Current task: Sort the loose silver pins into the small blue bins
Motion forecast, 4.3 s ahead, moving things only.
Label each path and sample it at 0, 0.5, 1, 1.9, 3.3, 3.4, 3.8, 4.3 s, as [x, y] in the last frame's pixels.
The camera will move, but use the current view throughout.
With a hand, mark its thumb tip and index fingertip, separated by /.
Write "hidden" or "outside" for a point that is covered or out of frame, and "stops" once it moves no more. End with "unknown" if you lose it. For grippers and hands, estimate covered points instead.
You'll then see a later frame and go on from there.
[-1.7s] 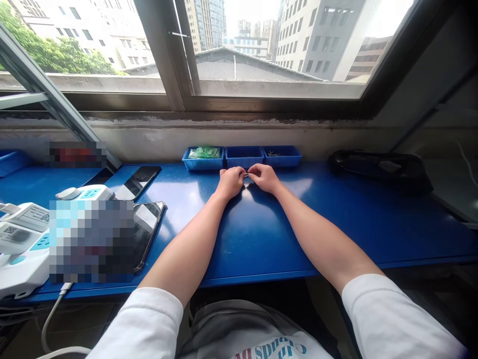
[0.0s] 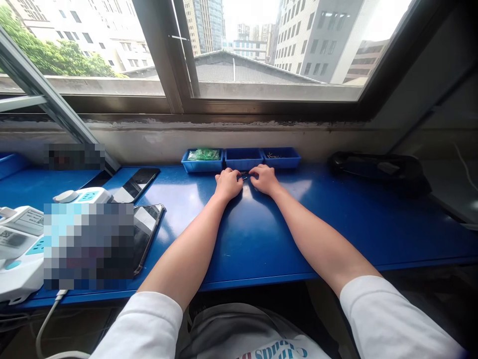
right hand: [253, 177]/[249, 175] [248, 181]/[247, 182] [248, 174]/[248, 179] [249, 168]/[252, 182] [253, 170]/[257, 155] [257, 168]/[255, 161] [247, 181]/[242, 171] [248, 179]/[242, 177]

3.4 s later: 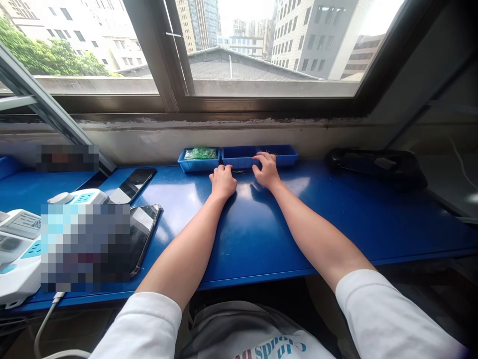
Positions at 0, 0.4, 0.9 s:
left hand: [230, 176]/[234, 168] [236, 176]/[240, 170] [238, 176]/[243, 176]
right hand: [254, 166]/[252, 159] [244, 179]/[239, 170] [246, 178]/[239, 176]

